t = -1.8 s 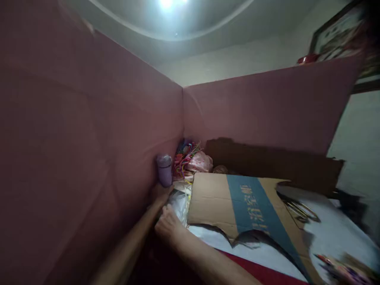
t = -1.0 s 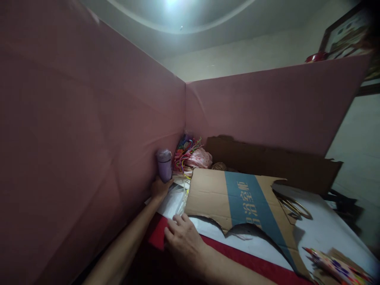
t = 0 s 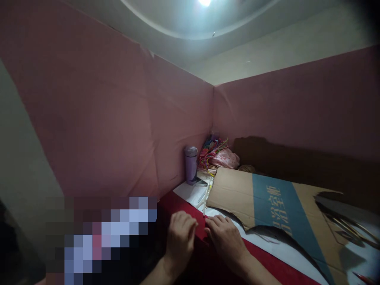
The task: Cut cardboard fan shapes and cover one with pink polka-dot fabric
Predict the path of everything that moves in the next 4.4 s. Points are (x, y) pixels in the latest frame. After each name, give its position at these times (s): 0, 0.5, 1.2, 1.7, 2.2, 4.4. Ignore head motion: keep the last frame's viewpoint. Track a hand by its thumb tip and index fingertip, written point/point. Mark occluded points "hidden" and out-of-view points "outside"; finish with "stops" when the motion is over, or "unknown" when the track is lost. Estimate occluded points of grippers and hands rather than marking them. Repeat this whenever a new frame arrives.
cardboard sheet with blue stripe: (267, 204) (267, 204) (267, 204) (267, 204) (267, 204) (259, 170)
smartphone with lit screen: (110, 236) (110, 236) (186, 192) (181, 192) (180, 195) (190, 187)
left hand: (194, 223)/(198, 223) (170, 200)/(172, 197) (183, 200)/(178, 186) (180, 201)/(174, 191) (180, 207)/(174, 192) (253, 175)/(254, 175)
right hand: (208, 226)/(205, 223) (209, 228)/(207, 229) (209, 228)/(207, 228) (210, 227)/(205, 227) (209, 229)/(205, 228) outside/(378, 228)

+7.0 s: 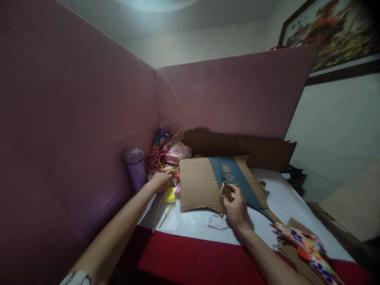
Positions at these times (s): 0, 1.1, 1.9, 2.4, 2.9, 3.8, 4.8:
gold-handled scissors: (225, 187) (224, 187) (226, 189) (225, 194) (229, 192) stops
right hand: (224, 195)/(228, 185) (224, 196)/(227, 185) (226, 194)/(229, 187) (227, 200)/(229, 195) (226, 198)/(233, 191) (225, 199)/(235, 192) (220, 194)/(232, 193)

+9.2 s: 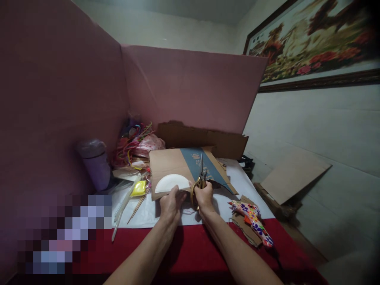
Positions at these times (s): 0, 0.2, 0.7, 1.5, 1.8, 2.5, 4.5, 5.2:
cardboard sheet with blue stripe: (185, 168) (185, 168) (185, 168) (185, 168) (184, 169) (180, 170) (177, 157) (180, 154)
gold-handled scissors: (201, 180) (200, 180) (201, 180) (201, 179) (200, 180) (217, 219) (186, 199) (184, 194)
white half paper plate: (172, 183) (172, 183) (172, 183) (171, 183) (171, 184) (167, 185) (148, 175) (148, 168)
left hand: (178, 186)/(178, 186) (178, 187)/(178, 186) (179, 187)/(179, 188) (177, 185)/(177, 187) (180, 184)/(180, 187) (177, 185)/(175, 184) (163, 179)/(164, 181) (163, 175)/(162, 179)
right hand: (191, 181)/(200, 182) (191, 181)/(200, 182) (191, 180)/(200, 182) (190, 181)/(200, 181) (189, 182)/(199, 181) (214, 209)/(211, 223) (179, 207)/(184, 209) (187, 199)/(179, 204)

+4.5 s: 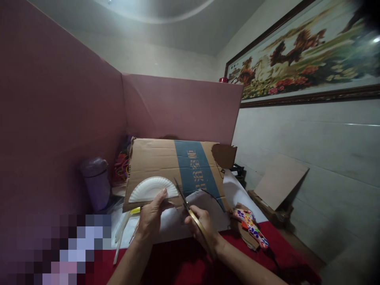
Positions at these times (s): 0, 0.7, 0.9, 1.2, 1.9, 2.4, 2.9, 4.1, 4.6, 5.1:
cardboard sheet with blue stripe: (178, 170) (180, 167) (179, 172) (180, 172) (172, 169) (171, 167) (172, 180) (169, 173) (167, 172) (172, 170)
gold-handled scissors: (189, 209) (187, 204) (185, 209) (185, 210) (181, 198) (180, 196) (176, 206) hidden hidden (180, 188)
white half paper plate: (153, 189) (152, 182) (152, 186) (153, 186) (143, 182) (143, 183) (145, 194) (156, 192) (154, 191) (151, 191)
left hand: (167, 191)/(167, 193) (167, 188)/(166, 191) (166, 190)/(165, 194) (167, 190)/(167, 193) (160, 187)/(157, 192) (159, 188)/(157, 192) (156, 195)/(156, 200) (161, 190)/(165, 193) (159, 188)/(164, 191) (160, 193)/(162, 201)
right hand: (183, 217)/(187, 221) (191, 208)/(183, 216) (183, 214)/(182, 222) (190, 211)/(181, 221) (188, 184)/(182, 215) (182, 186)/(179, 210) (171, 206)/(178, 218) unknown

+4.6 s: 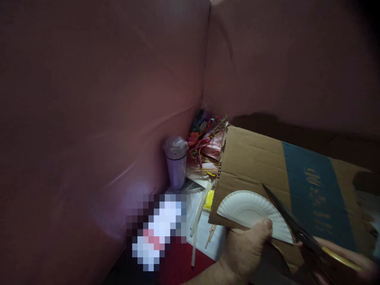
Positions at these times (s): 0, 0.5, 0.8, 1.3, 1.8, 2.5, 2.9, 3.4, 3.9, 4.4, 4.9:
cardboard sheet with blue stripe: (288, 190) (290, 183) (305, 188) (337, 196) (336, 189) (357, 179) (370, 185) outside outside outside outside
gold-handled scissors: hidden (351, 260) (364, 270) outside (376, 266) outside outside outside outside outside outside
white half paper plate: (254, 211) (243, 202) (248, 204) (259, 203) (252, 193) (250, 182) (253, 178) (253, 172) (261, 182) (261, 185) (270, 187)
left hand: (273, 218)/(273, 219) (263, 217)/(262, 228) (279, 223)/(269, 220) (292, 224)/(280, 224) (283, 216)/(268, 214) (280, 204)/(267, 206) (282, 202)/(270, 204) (278, 194)/(270, 196) (283, 206)/(273, 209) (285, 211)/(277, 204) (296, 218)/(281, 206)

